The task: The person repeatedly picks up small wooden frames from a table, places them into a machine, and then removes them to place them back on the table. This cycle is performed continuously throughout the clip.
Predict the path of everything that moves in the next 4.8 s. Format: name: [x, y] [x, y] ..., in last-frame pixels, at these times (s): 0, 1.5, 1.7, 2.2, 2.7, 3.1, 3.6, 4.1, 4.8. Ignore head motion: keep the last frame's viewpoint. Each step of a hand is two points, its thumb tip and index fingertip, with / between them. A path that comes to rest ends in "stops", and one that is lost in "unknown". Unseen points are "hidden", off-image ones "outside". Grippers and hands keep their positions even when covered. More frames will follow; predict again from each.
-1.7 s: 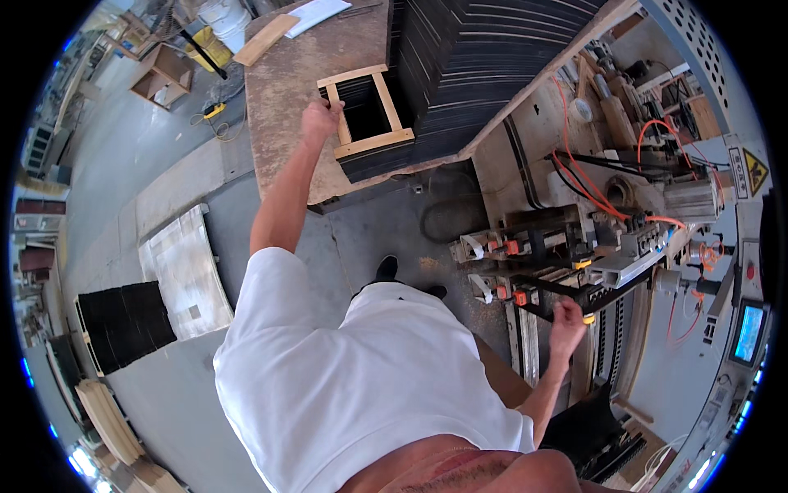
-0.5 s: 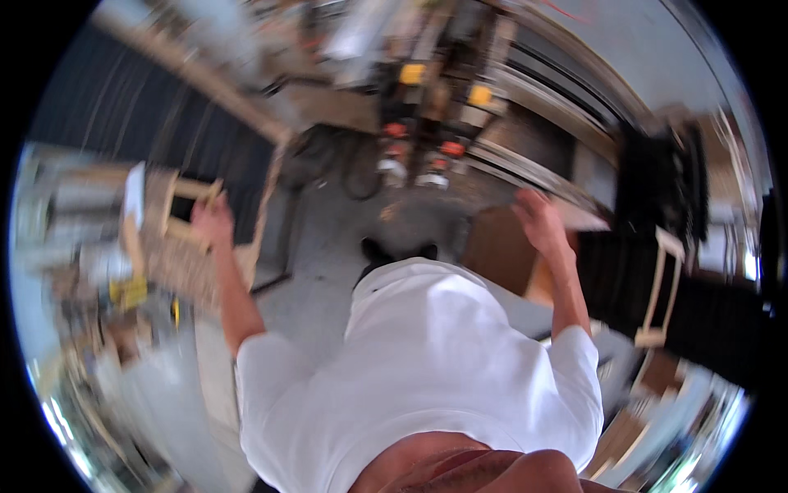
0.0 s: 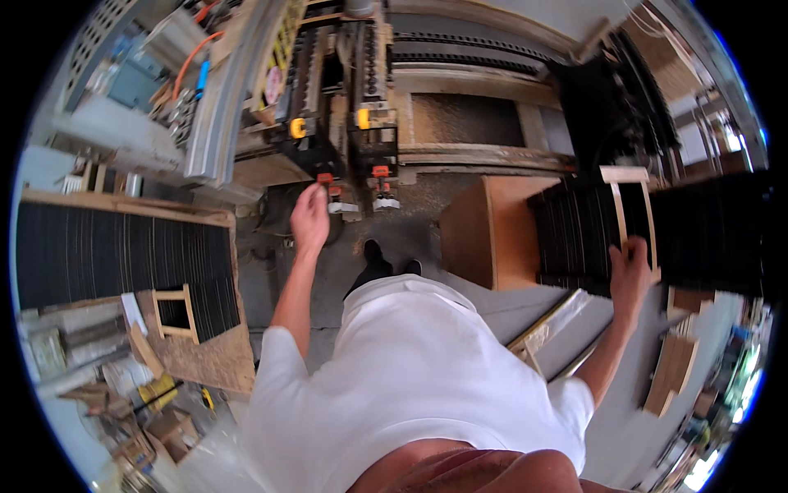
small wooden frame: [335, 12] [324, 42] [325, 45] [315, 116] [281, 194] [280, 194] [293, 189] [290, 216] [187, 344]
small wooden frame: [632, 224] [338, 45] [337, 49] [331, 43] [334, 19] [331, 12] [330, 12] [331, 12] [317, 11]
left hand: [322, 191]/[317, 185] [336, 76]/[335, 69] [329, 75]/[330, 71] [320, 165]/[320, 156] [291, 236]/[292, 229] [289, 237]/[291, 231] [301, 228]/[300, 224] [300, 247]/[298, 243] [201, 368]/[199, 363]
right hand: [616, 249]/[627, 244] [359, 64]/[356, 55] [351, 70]/[348, 60] [336, 52]/[331, 48] [333, 31]/[326, 26] [332, 21]/[328, 23] [324, 20]/[322, 22] [328, 22]/[325, 22] [297, 20]/[298, 13]

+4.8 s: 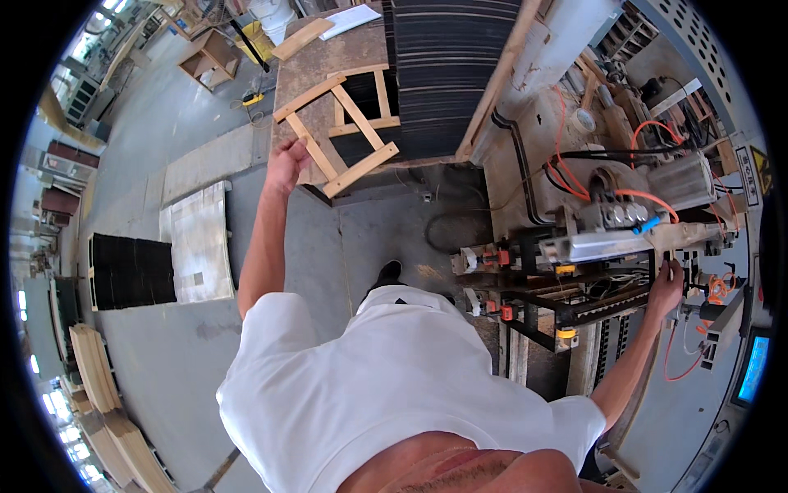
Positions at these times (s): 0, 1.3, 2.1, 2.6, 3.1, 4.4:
small wooden frame: [336, 133] [363, 102] stops
small wooden frame: [662, 263] [662, 270] [662, 270] [662, 270] [657, 263] [569, 306]
small wooden frame: outside outside outside outside [569, 448] [636, 273]
left hand: [303, 140]/[308, 135] [400, 151]/[400, 133] unknown
right hand: [661, 262]/[666, 261] [520, 405]/[529, 401] outside outside [549, 464]/[561, 462] [622, 284]/[629, 282]

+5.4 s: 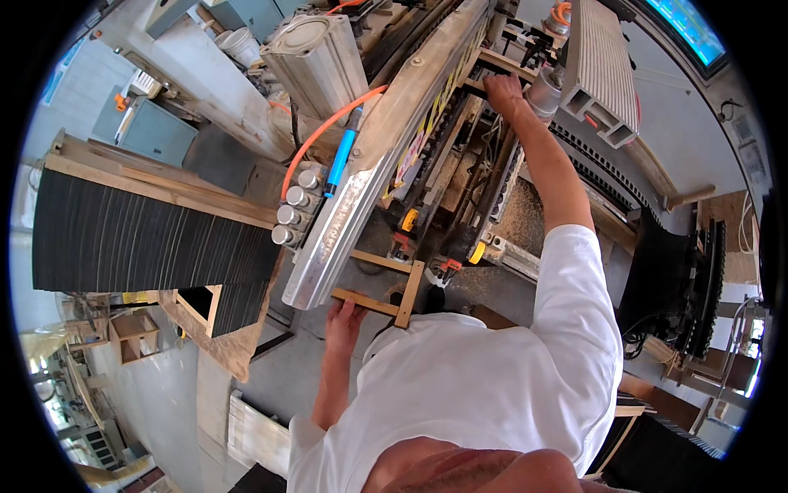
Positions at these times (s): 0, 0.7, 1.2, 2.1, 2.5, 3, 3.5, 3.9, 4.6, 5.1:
small wooden frame: [376, 286] [389, 276] [384, 282] [238, 337] [202, 292] [190, 299] [194, 304] stops
small wooden frame: [499, 79] [497, 77] [493, 75] [498, 79] [497, 81] [497, 82] [496, 84] [496, 84] [496, 84] [496, 96]
small wooden frame: [616, 438] [616, 438] [616, 438] [616, 438] [616, 438] [616, 438] [616, 438] [608, 439] [631, 426] [589, 287]
left hand: [350, 299]/[354, 291] [371, 291]/[373, 285] [371, 294]/[372, 289] [233, 352]/[234, 345] [188, 309]/[191, 306] [227, 304]/[213, 295] [225, 298]/[207, 290] [375, 296]/[372, 282] [485, 112]/[482, 119] [484, 100]/[481, 103]
right hand: [496, 91]/[491, 87] [493, 89]/[491, 88] [493, 89]/[489, 90] [495, 80]/[499, 72] [407, 244]/[407, 236] [408, 308]/[408, 300] [504, 364]/[511, 354] [588, 446]/[597, 444] [599, 449]/[607, 446] [574, 339]/[582, 332]

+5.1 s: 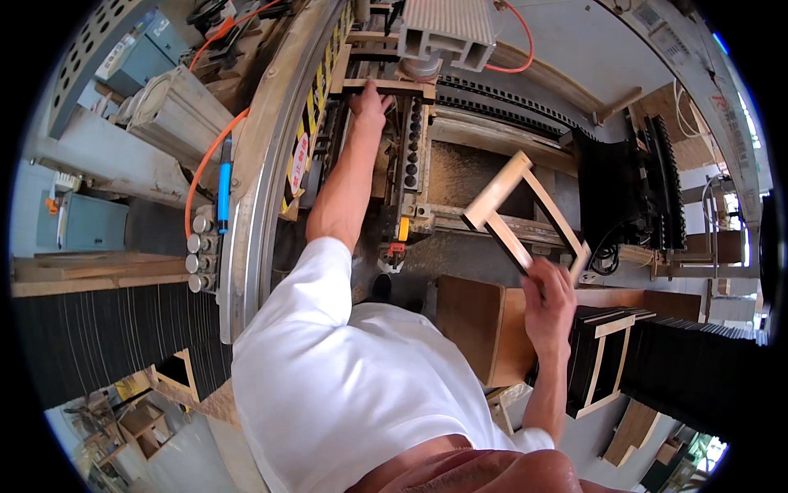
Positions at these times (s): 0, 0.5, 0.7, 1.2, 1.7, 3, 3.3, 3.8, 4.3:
small wooden frame: [382, 74] [382, 144] [380, 152] [352, 264] [319, 295] [334, 308] [330, 317] [282, 367] [184, 388]
small wooden frame: [527, 224] [390, 139] [390, 139] [379, 94] [382, 64] [374, 51] [377, 53] [380, 49] [377, 56]
left hand: [371, 82]/[371, 86] [376, 166]/[377, 157] [370, 167]/[371, 160] [336, 294]/[334, 279] [297, 318]/[299, 307] [328, 325]/[329, 318] [325, 324]/[323, 319] [279, 383]/[276, 376] [179, 409]/[179, 403]
right hand: [529, 280]/[533, 271] [406, 169]/[405, 158] [402, 164]/[401, 153] [384, 113]/[382, 105] [381, 83]/[376, 78] [367, 68]/[366, 64] [374, 61]/[371, 57] [375, 63]/[376, 55] [342, 102]/[358, 101]

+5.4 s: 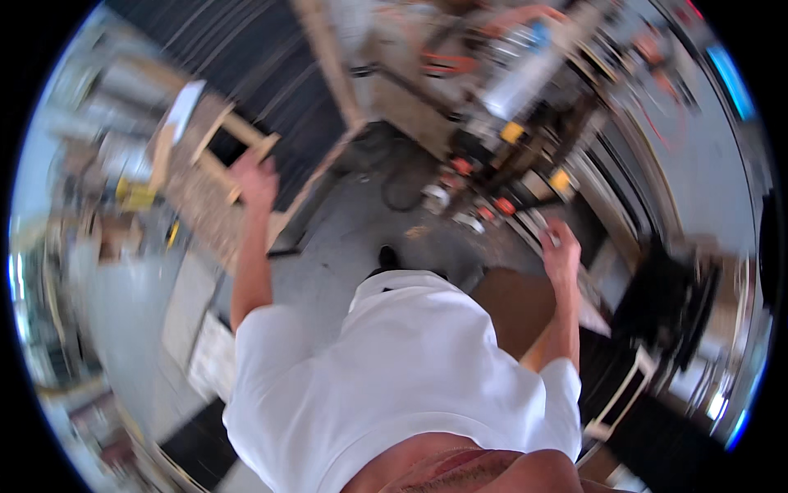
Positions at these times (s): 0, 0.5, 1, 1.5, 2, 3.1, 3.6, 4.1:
small wooden frame: [589, 68] [589, 68] [589, 68] [588, 70] [574, 109] [490, 184] [433, 178] [456, 185]
small wooden frame: [622, 394] [622, 391] [631, 396] [641, 301] [603, 134] [583, 78] [588, 69] [584, 66]
left hand: [272, 159]/[258, 147] [460, 185]/[458, 169] [565, 111]/[559, 111] [579, 70]/[573, 78] [558, 120]/[556, 125] [456, 199]/[459, 192] [407, 192]/[409, 187] [428, 196]/[430, 195]
right hand: [546, 235]/[551, 229] [627, 376]/[637, 377] [620, 403]/[623, 404] [631, 326]/[638, 323] [605, 161]/[609, 159] [576, 99]/[577, 90] [583, 78]/[581, 73] [582, 75]/[580, 75]

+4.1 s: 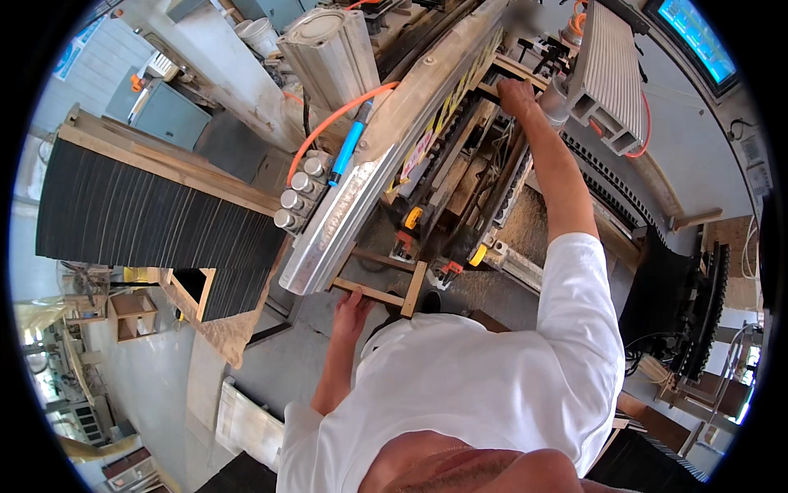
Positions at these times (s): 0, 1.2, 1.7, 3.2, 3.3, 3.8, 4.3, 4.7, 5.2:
small wooden frame: [376, 277] [355, 302] [238, 325] [192, 274] [193, 272] [194, 265] [187, 263] [187, 263] hidden
small wooden frame: [511, 84] [515, 85] [514, 90] hidden hidden [523, 99] [523, 99] [523, 99] [502, 80]
small wooden frame: [590, 450] [590, 450] [590, 450] [590, 450] [590, 450] [590, 450] [586, 447] [586, 446] [576, 396]
left hand: [356, 289]/[360, 286] [347, 308]/[350, 303] [225, 349]/[226, 341] [219, 279]/[207, 272] [220, 277]/[208, 269] [223, 279]/[205, 268] [307, 285]/[302, 272] [473, 187]/[477, 184] [491, 78]/[483, 83]
right hand: [508, 97]/[507, 97] [510, 93]/[506, 85] [501, 87]/[503, 77] [420, 335]/[423, 331] [419, 336]/[421, 334] [431, 349]/[435, 343] [573, 431]/[584, 432] [563, 456]/[572, 455] [546, 416]/[555, 416]

